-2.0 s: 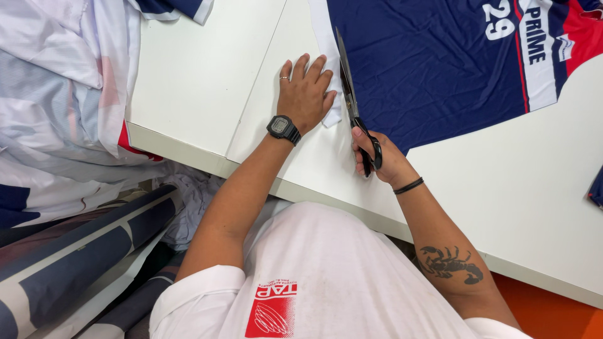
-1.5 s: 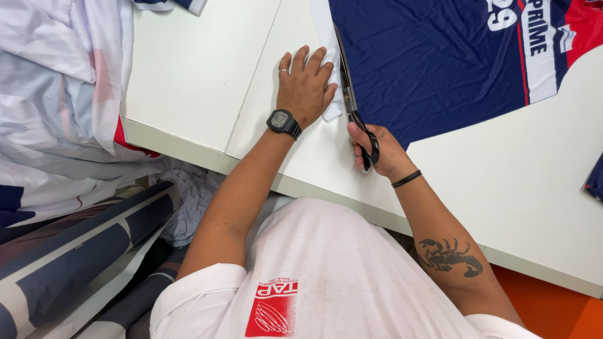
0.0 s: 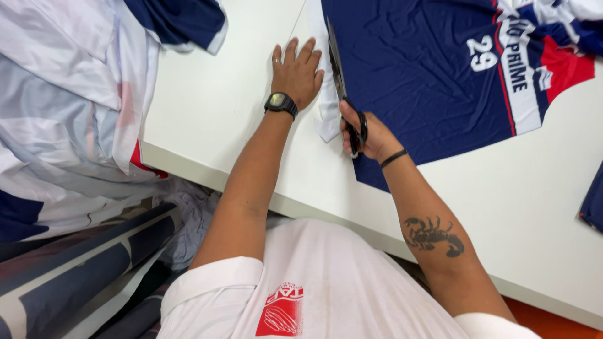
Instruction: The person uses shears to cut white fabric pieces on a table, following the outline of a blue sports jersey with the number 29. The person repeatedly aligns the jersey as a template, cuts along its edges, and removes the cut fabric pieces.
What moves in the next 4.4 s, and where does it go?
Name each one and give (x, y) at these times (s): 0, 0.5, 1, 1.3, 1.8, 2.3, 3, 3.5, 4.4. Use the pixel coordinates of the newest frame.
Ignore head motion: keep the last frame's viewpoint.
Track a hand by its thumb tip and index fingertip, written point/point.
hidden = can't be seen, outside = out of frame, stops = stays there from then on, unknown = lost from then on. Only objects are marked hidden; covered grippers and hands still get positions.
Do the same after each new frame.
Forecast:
black-handled shears: (341, 92) (337, 85) (337, 83) (338, 70) (336, 61) (335, 53) (333, 43) (337, 57) (356, 214)
navy jersey front panel with PRIME 29 and red top: (441, 75) (441, 75) (441, 75) (441, 75) (441, 75) (441, 75) (441, 75) (441, 75) (444, 153)
left hand: (326, 65)/(323, 41) (326, 68)/(322, 46) (325, 69)/(321, 46) (326, 71)/(322, 48) (326, 72)/(321, 49) (326, 72)/(322, 51) (327, 76)/(322, 53) (328, 130)/(309, 102) (340, 128)/(326, 84)
right hand: (341, 100)/(343, 127) (337, 93)/(341, 119) (332, 95)/(341, 119) (337, 72)/(340, 103) (331, 64)/(338, 93) (333, 50)/(335, 84) (323, 45)/(334, 72) (341, 58)/(338, 86) (354, 246)/(360, 225)

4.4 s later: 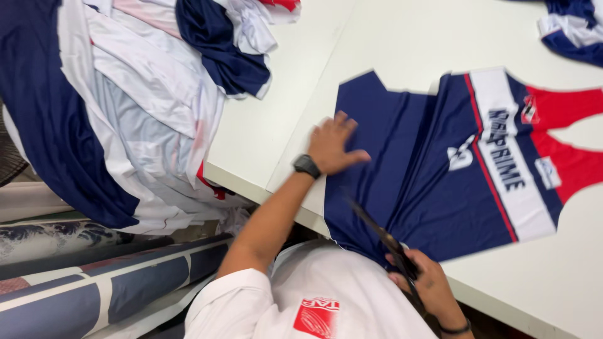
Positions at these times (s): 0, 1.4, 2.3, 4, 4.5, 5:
black-handled shears: (391, 243) (496, 232) outside hidden (475, 174) (463, 274)
navy jersey front panel with PRIME 29 and red top: (452, 169) (193, 119) stops
navy jersey back panel with large 29 and white margin: (231, 42) (427, 159) (551, 221) (431, 114) (487, 124) (475, 139)
left hand: (369, 159)/(356, 124) (437, 203)/(446, 208) (462, 194)/(465, 151) (295, 171)/(304, 152) (352, 196)/(353, 172) (350, 221)/(348, 194)
right hand: (390, 275)/(397, 256) (436, 247)/(468, 237) outside unknown

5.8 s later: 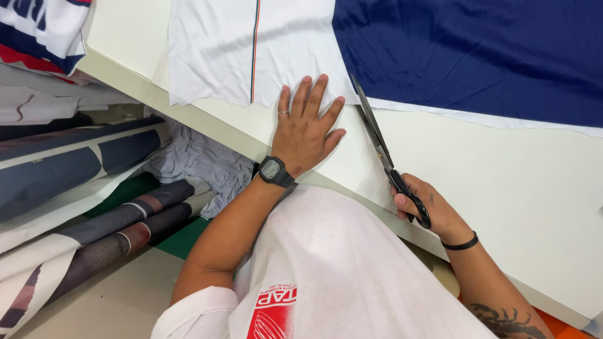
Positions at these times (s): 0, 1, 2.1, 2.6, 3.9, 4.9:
black-handled shears: (385, 158) (379, 167) (373, 143) (374, 140) (373, 116) (368, 156)
navy jersey back panel with large 29 and white margin: (433, 47) (433, 47) (433, 47) (433, 47) (433, 47) (477, 19)
left hand: (342, 132)/(341, 100) (345, 136)/(342, 103) (352, 139)/(349, 107) (352, 139)/(349, 107) (344, 117)/(343, 98) (256, 10)/outside
right hand: (392, 196)/(395, 199) (375, 201)/(385, 207) (371, 176)/(378, 187) (372, 174)/(380, 184) (386, 148)/(382, 162) (352, 192)/(370, 190)

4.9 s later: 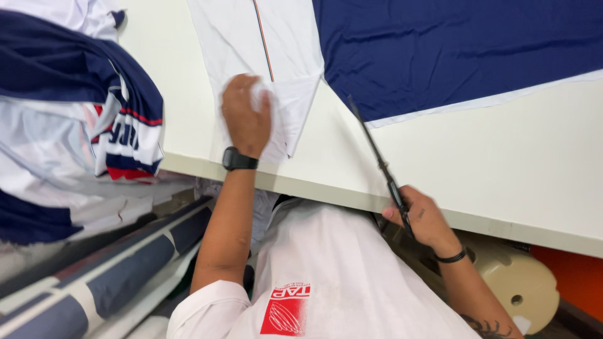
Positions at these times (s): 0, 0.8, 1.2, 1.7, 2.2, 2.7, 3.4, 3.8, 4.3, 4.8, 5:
black-handled shears: (386, 171) (382, 157) (353, 164) (352, 144) (351, 142) (351, 142) (348, 132) (347, 110) (346, 111) (343, 87) (341, 79)
navy jersey back panel with large 29 and white margin: (415, 52) (360, 43) stops
left hand: (264, 95)/(252, 78) (307, 119)/(290, 81) (306, 125)/(289, 89) unknown
right hand: (383, 206)/(400, 200) (380, 195)/(382, 189) (361, 195)/(356, 205) (356, 171)/(353, 184) (352, 165)/(356, 184) (349, 166)/(357, 185) (349, 153)/(352, 175) (348, 132)/(352, 154) (343, 136)/(350, 155) (347, 102)/(349, 127) (346, 94)/(348, 119)

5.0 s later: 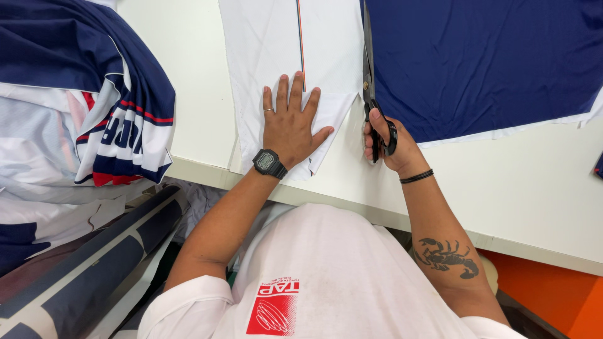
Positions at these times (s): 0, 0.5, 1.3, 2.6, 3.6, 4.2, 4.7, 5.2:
black-handled shears: (368, 92) (367, 91) (367, 58) (362, 18) outside outside outside outside
right hand: (374, 108)/(368, 132) (363, 112)/(368, 133) (372, 67)/(366, 98) (364, 22)/(360, 60) outside/(360, 26) outside/(354, 21) outside outside

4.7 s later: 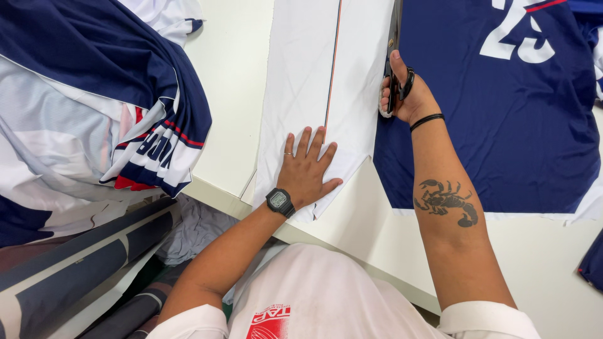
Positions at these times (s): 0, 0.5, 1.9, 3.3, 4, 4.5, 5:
black-handled shears: (393, 45) (390, 43) (394, 21) (423, 240) (418, 226) (374, 203) (357, 172)
navy jersey back panel with large 29 and white margin: (469, 96) (469, 96) (469, 96) (451, 166) (450, 166) (456, 170) (456, 170)
left hand: (339, 181)/(333, 143) (339, 183)/(333, 145) (338, 186)/(332, 148) (309, 230)/(299, 195) (301, 121)/(274, 83) (287, 80)/(252, 34) (310, 174)/(291, 127)
right hand: (395, 42)/(386, 78) (383, 40)/(382, 72) (393, 13)/(384, 51) (397, 266)/(426, 257) (389, 251)/(423, 240) (365, 244)/(373, 233) (359, 198)/(366, 212)

